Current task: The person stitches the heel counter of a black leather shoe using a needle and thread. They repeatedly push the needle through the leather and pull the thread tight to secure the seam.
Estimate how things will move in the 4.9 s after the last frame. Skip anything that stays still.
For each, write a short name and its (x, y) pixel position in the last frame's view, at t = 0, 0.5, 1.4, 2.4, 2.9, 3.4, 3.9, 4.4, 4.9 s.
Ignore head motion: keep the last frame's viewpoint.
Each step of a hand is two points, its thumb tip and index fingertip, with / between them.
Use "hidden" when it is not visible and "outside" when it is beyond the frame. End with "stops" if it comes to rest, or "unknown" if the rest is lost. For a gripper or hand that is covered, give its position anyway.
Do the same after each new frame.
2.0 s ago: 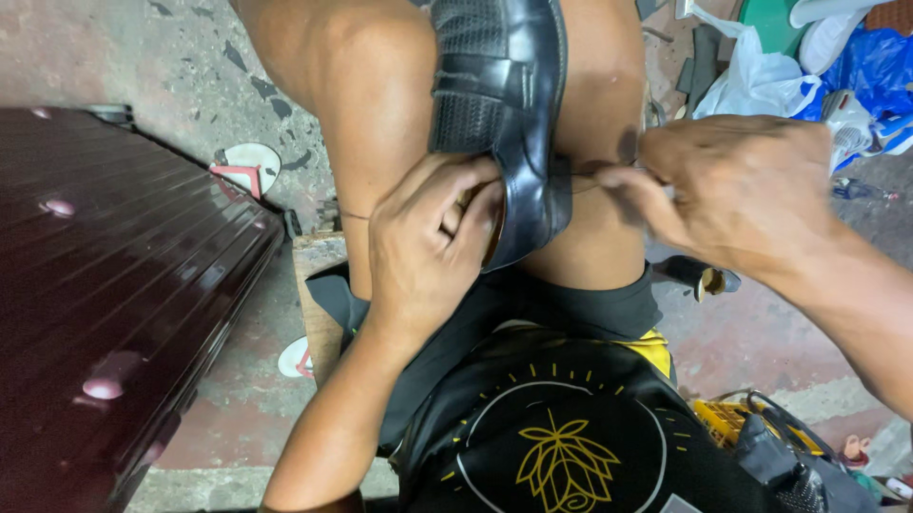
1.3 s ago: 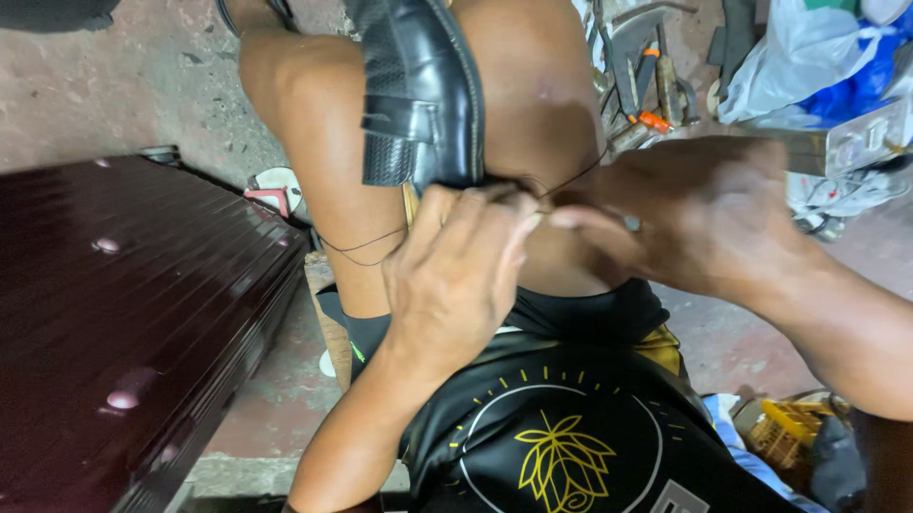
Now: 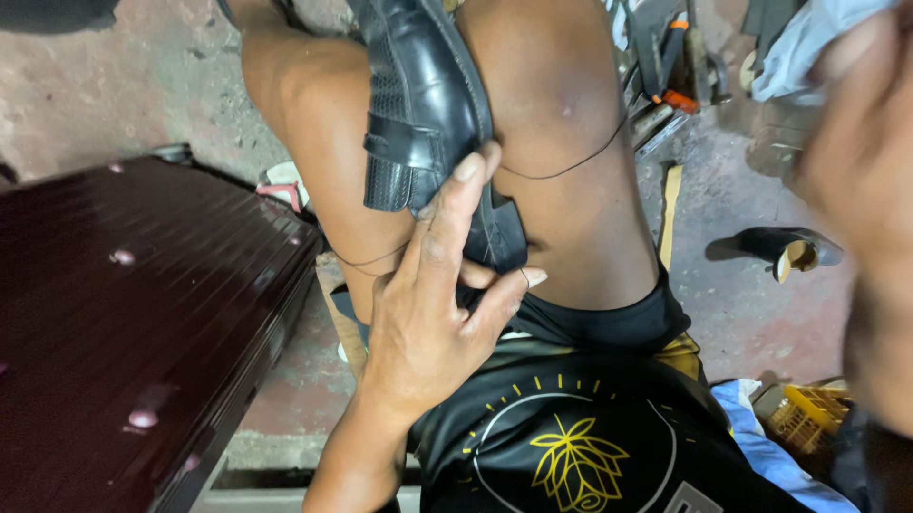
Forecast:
black leather loafer: (428, 125) (426, 132) (434, 145) (429, 139) (433, 139) (433, 135) stops
wooden-handled stitching awl: (537, 253) (569, 247) (514, 244) (527, 231) (564, 239) (610, 236) (545, 208) (628, 221) (708, 233)
black thread: (564, 171) (543, 175) (390, 267) (608, 164) (596, 175) (557, 210) (586, 150) (519, 179) (580, 133)
left hand: (529, 272)/(458, 159) (407, 282)/(374, 249) (284, 288)/(269, 328) (413, 237)/(390, 280) (425, 252)/(411, 240) (433, 244)/(418, 245) (423, 236)/(427, 232) (413, 237)/(407, 235) (474, 246)/(458, 232)
right hand: (785, 102)/(801, 70) (565, 247)/(553, 179) (452, 272)/(485, 203) (509, 271)/(529, 202) (549, 283)/(563, 267) (568, 264)/(584, 263) (511, 227)/(525, 228) (542, 189)/(555, 201) (654, 198)/(612, 176)

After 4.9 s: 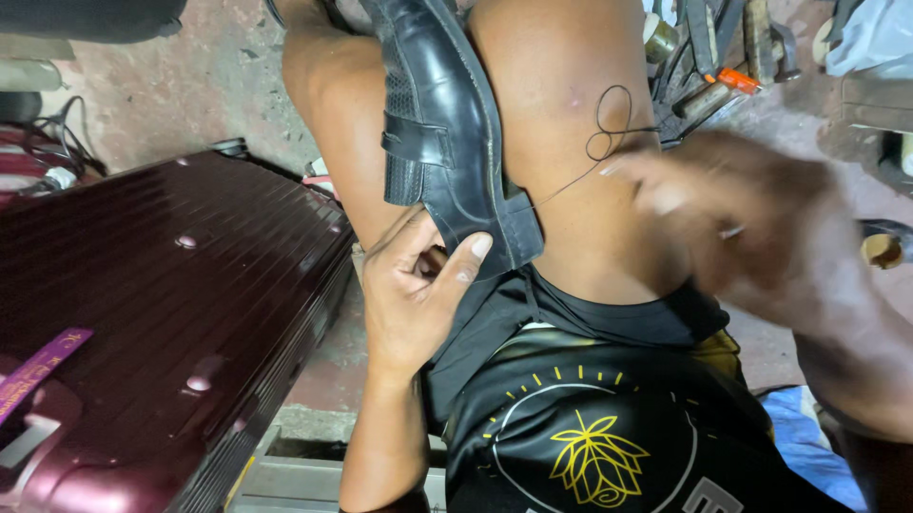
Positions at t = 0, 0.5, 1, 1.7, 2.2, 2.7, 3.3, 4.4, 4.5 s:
black leather loafer: (445, 125) (445, 122) (448, 123) (445, 124) (440, 129) (432, 128) (500, 117) (452, 135) (456, 136)
wooden-handled stitching awl: (728, 231) (528, 204) (521, 203) (509, 191) (505, 201) (478, 193) (631, 172) (540, 200) (539, 202)
black thread: (599, 150) (599, 150) (599, 150) (599, 150) (599, 150) (599, 150) (397, 269) (361, 247) (366, 248)
left hand: (486, 240)/(471, 226) (486, 238)/(475, 210) (486, 239)/(474, 209) (485, 238)/(453, 248) (488, 245)/(434, 261) (476, 232)/(445, 236) (306, 293)/(318, 293) (444, 229)/(446, 207) (461, 231)/(461, 215)
right hand: (670, 193)/(626, 170) (581, 218)/(543, 196) (579, 225)/(537, 192) (558, 207)/(535, 191) (522, 210)/(553, 191) (488, 191)/(514, 187) (579, 180)/(596, 169) (559, 208)/(567, 194) (557, 207)/(559, 194)

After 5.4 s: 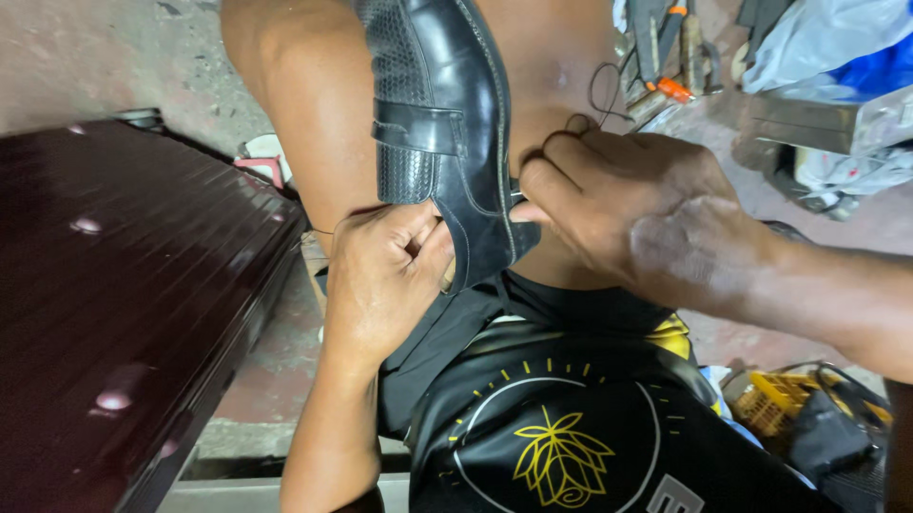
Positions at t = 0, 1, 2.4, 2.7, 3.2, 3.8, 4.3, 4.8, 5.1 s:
black leather loafer: (445, 121) (445, 100) (457, 107) (444, 105) (441, 100) (436, 113) (425, 121) (443, 123) (438, 122)
wooden-handled stitching awl: (519, 195) (674, 210) (575, 239) (635, 235) (621, 228) (603, 218) (533, 232) (558, 220) (591, 238)
black thread: (322, 232) (562, 197) (555, 227) (571, 248) (557, 158) (546, 163) (583, 142) (373, 260) (587, 144)
left hand: (445, 222)/(432, 245) (561, 248)/(546, 215) (508, 252)/(500, 178) (554, 256)/(547, 136) (559, 252)/(512, 130) (399, 255)/(382, 214) (376, 270)/(343, 316) (302, 275)/(296, 273) (433, 240)/(419, 241)
right hand: (528, 222)/(550, 182) (617, 216)/(703, 204) (574, 244)/(588, 217) (572, 261)/(573, 232) (783, 87)/(773, 44) (570, 252)/(561, 174) (457, 269)/(486, 177) (482, 263)/(516, 165) (536, 299)/(543, 143)

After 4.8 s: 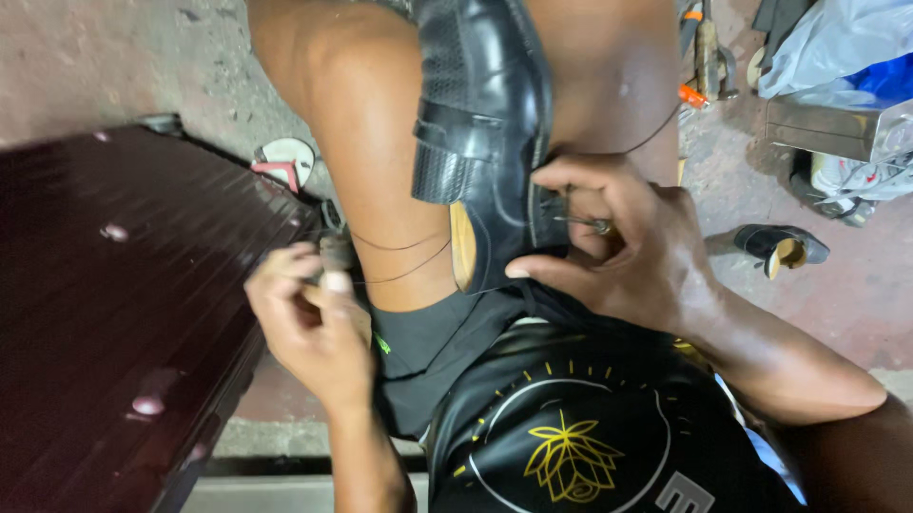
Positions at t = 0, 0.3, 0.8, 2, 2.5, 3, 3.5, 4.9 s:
black leather loafer: (485, 131) (481, 131) (472, 130) (454, 142) (475, 144) (490, 135) (490, 134) (472, 136)
wooden-handled stitching awl: (596, 225) (630, 243) hidden hidden hidden hidden (561, 222) hidden
black thread: (402, 264) (615, 149) (411, 224) (602, 150) (410, 265) (589, 169) stops
left hand: (339, 279)/(333, 277) (471, 245)/(457, 246) (401, 227)/(388, 276) (437, 257)/(410, 275) (332, 282)/(349, 284) (485, 268)/(455, 234) (514, 253)/(506, 228) (508, 246)/(493, 214)
right hand: (518, 267)/(556, 172) (572, 303)/(583, 150) (519, 289)/(547, 155) (486, 241)/(517, 254) (582, 193)/(584, 209) (677, 194)/(650, 181) (608, 237)/(580, 217) (543, 230)/(549, 211)

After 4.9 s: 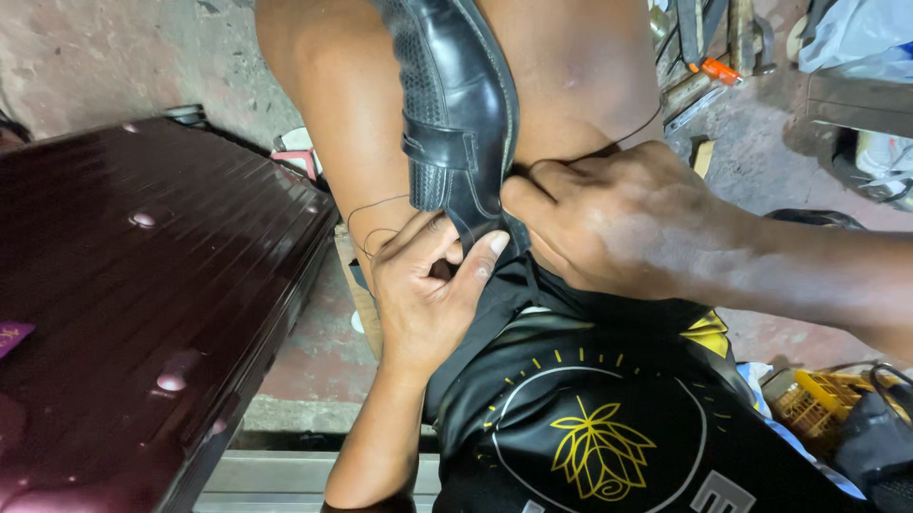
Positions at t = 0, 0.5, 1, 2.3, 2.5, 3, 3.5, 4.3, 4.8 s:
black leather loafer: (459, 131) (534, 120) (597, 92) (597, 109) (545, 119) (511, 145) (510, 144) (508, 157) (507, 147)
wooden-handled stitching awl: hidden (702, 163) (769, 121) (770, 165) (716, 184) (597, 220) (590, 221) (587, 231) (708, 217)
black thread: (374, 228) (407, 232) (461, 245) (577, 257) (545, 273) (389, 228) stops
left hand: (501, 239)/(486, 208) (471, 282)/(444, 259) (377, 266)/(269, 213) (488, 325)/(484, 318) (469, 314)/(499, 312) (508, 243)/(514, 225) (514, 249)/(500, 250) (512, 248)/(502, 254) (511, 248)/(505, 233)
right hand: (536, 224)/(542, 205) (657, 192)/(654, 181) (759, 159)/(744, 140) (716, 190)/(716, 183) (673, 202)/(664, 192) (620, 221)/(630, 210) (645, 225)/(621, 215) (593, 262)/(628, 231) (645, 236)/(711, 201)

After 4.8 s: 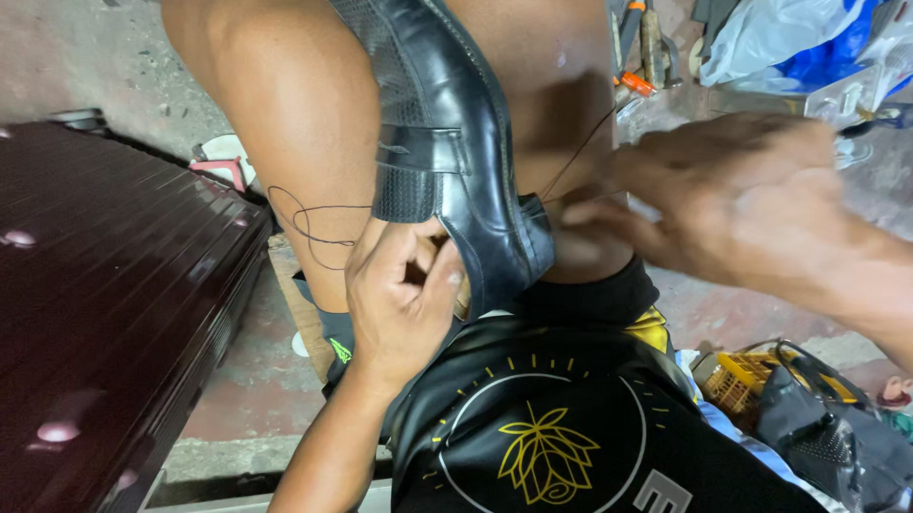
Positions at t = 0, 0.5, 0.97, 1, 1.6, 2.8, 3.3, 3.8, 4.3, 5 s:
black leather loafer: (445, 143) (453, 131) (452, 116) (452, 116) (434, 118) (427, 74) (428, 81) (433, 119) (419, 115) (431, 113)
wooden-handled stitching awl: (639, 208) (655, 232) (593, 271) (593, 271) hidden hidden hidden (591, 218) (526, 228) (542, 222)
black thread: (321, 225) (553, 220) (355, 222) (353, 222) (352, 241) (330, 215) (549, 156) (544, 161) (329, 211) (315, 252)
left hand: (454, 248)/(447, 231) (508, 276)/(482, 259) (493, 241)/(495, 227) (489, 245)/(486, 227) (506, 268)/(517, 165) (555, 254)/(506, 123) (553, 252)/(478, 120) (414, 258)/(415, 224) (392, 264)/(368, 297) (444, 238)/(424, 247)
right hand: (583, 229)/(640, 192) (595, 236)/(669, 220) (581, 309)/(567, 216) (569, 286)/(559, 199) (605, 296)/(597, 275) (543, 195)/(544, 168) (656, 151)/(657, 133) (578, 223)/(561, 170) (463, 266)/(492, 172) (474, 270)/(502, 180)

